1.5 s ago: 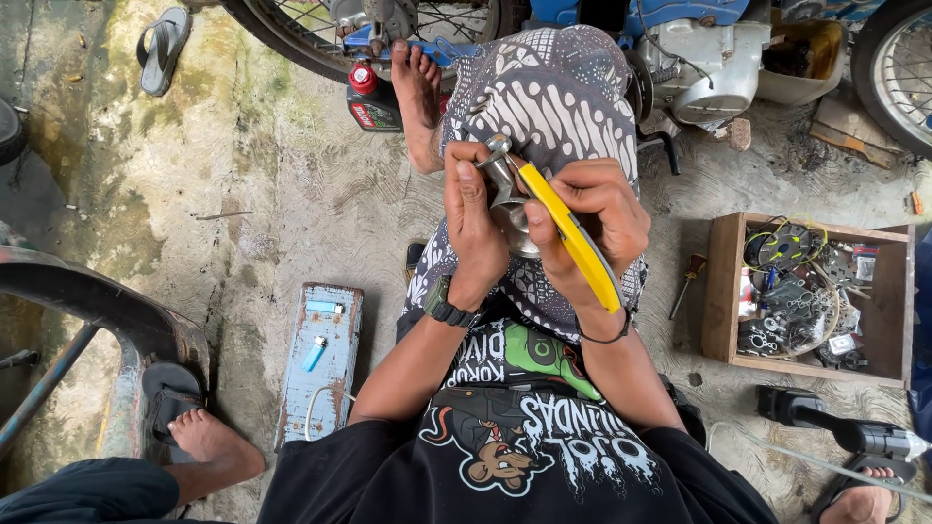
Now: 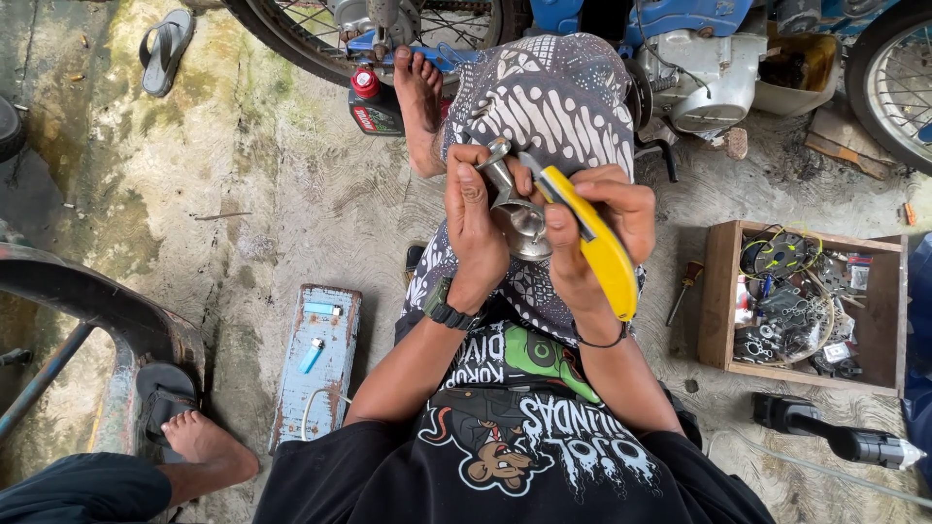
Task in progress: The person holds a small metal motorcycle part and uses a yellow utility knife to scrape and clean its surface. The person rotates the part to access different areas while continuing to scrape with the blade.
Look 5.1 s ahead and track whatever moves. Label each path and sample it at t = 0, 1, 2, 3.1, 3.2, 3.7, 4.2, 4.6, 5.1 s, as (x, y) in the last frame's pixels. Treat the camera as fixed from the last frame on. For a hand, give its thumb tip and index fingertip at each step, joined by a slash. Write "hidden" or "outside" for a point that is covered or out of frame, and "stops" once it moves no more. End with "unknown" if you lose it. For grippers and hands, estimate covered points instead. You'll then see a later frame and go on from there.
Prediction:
yellow utility knife: (588, 240) (566, 234) (568, 237) (564, 243) (573, 237) (563, 246) (572, 243) (560, 246) (570, 238)
right hand: (558, 199)/(581, 190) (538, 211)/(555, 197) (542, 209)/(558, 199) (538, 216)/(551, 207) (549, 208)/(559, 201) (535, 222)/(551, 215) (547, 215)/(557, 206) (538, 223)/(548, 214) (546, 210)/(559, 204)

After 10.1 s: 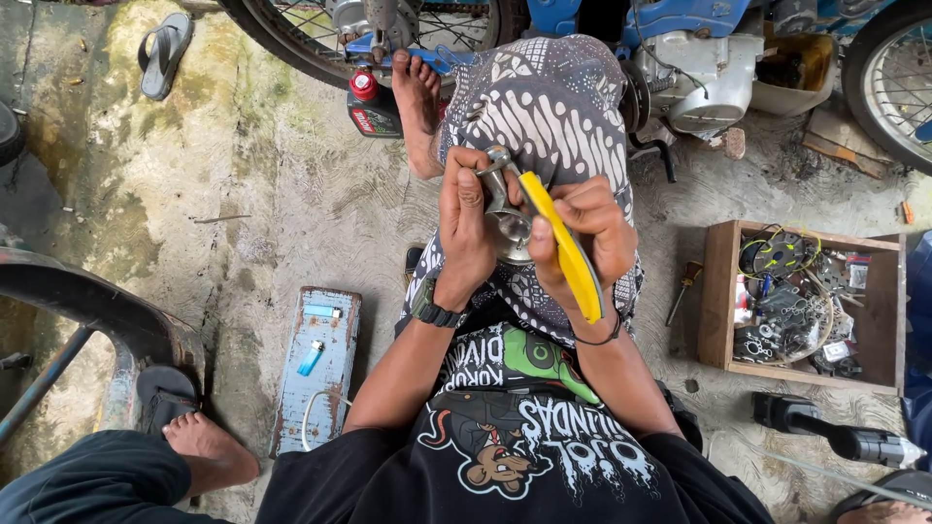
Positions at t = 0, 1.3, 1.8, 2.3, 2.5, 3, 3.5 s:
yellow utility knife: (564, 246) (564, 247) (605, 236) (608, 199) (595, 199) (617, 211) (611, 210)
silver metal motorcycle part: (504, 210) (505, 211) (500, 218) (511, 229) (514, 231) (519, 218) (522, 225)
left hand: (461, 168)/(493, 176) (465, 171)/(496, 177) (456, 162)/(487, 168) (492, 175)/(515, 167) (499, 177)/(519, 171) (501, 187)/(516, 149) (497, 184)/(519, 166)
right hand: (541, 217)/(552, 212) (544, 219)/(555, 217) (601, 209)/(606, 195) (577, 176)/(584, 148) (560, 176)/(572, 151) (590, 178)/(614, 169) (577, 188)/(585, 164)

